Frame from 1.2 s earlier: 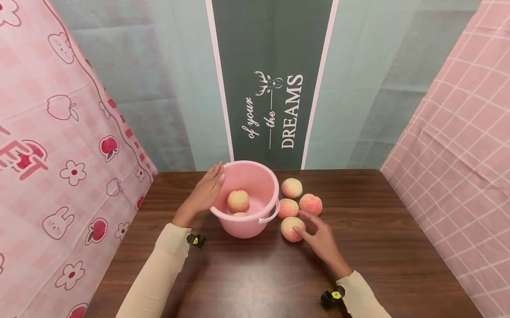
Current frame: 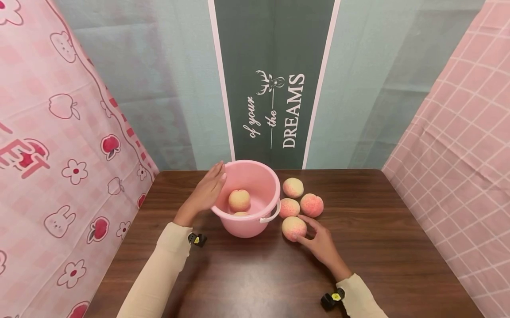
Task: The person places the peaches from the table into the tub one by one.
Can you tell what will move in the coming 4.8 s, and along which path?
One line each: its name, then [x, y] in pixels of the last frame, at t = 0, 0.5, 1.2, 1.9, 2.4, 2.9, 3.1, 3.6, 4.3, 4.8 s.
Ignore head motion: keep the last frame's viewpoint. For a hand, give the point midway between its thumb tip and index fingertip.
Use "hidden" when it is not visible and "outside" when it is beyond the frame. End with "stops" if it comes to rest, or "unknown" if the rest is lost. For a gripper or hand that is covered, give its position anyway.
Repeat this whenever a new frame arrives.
yellow-pink peach: [294, 229] [294, 229] [294, 229] [292, 229] [291, 229] [291, 227] [291, 227] [291, 223] [292, 216] [294, 212]
right hand: [303, 228] [300, 229] [300, 230] [298, 230] [298, 230] [298, 229] [297, 228] [298, 225] [298, 218] [302, 213]

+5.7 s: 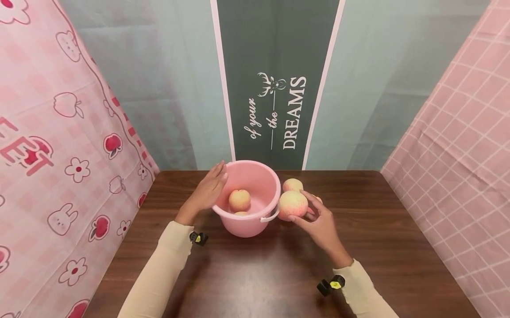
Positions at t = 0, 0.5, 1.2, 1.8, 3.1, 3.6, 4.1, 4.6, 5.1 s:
yellow-pink peach: [293, 205] [293, 202] [290, 195] [279, 188] [267, 186] [259, 205] stops
right hand: [302, 206] [301, 202] [298, 196] [286, 189] [274, 185] [275, 184] [281, 186] [290, 186] [293, 191]

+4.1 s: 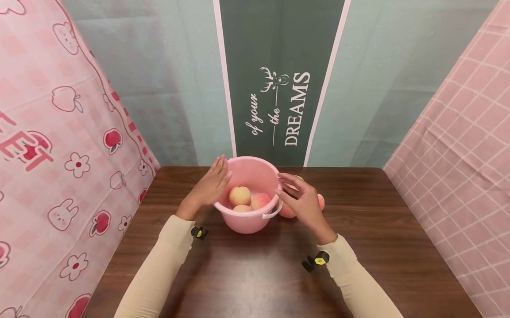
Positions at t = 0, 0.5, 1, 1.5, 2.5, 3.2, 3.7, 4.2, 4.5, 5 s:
right hand: [283, 184] [292, 184] [295, 190] [295, 196] [295, 201] [294, 206] [291, 209] stops

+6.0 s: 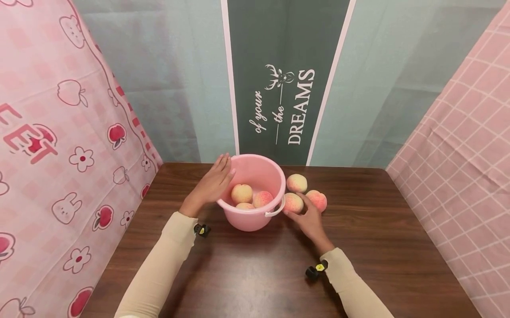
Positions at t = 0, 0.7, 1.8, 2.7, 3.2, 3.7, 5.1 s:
yellow-pink peach: [292, 203] [297, 197] [300, 188] [300, 184] [298, 183] [291, 180] [278, 177]
right hand: [296, 204] [303, 197] [306, 188] [307, 184] [305, 181] [297, 179] [283, 177]

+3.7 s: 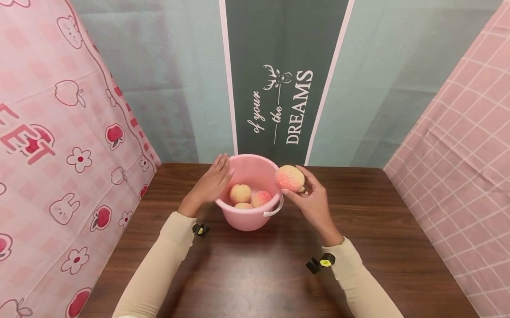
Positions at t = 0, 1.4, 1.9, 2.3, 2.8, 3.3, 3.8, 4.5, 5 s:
yellow-pink peach: [289, 179] [276, 176] [270, 176] [267, 175] [259, 177] [248, 192] stops
right hand: [295, 179] [281, 177] [276, 176] [272, 176] [271, 175] [274, 173] [284, 173] [302, 178] [311, 185]

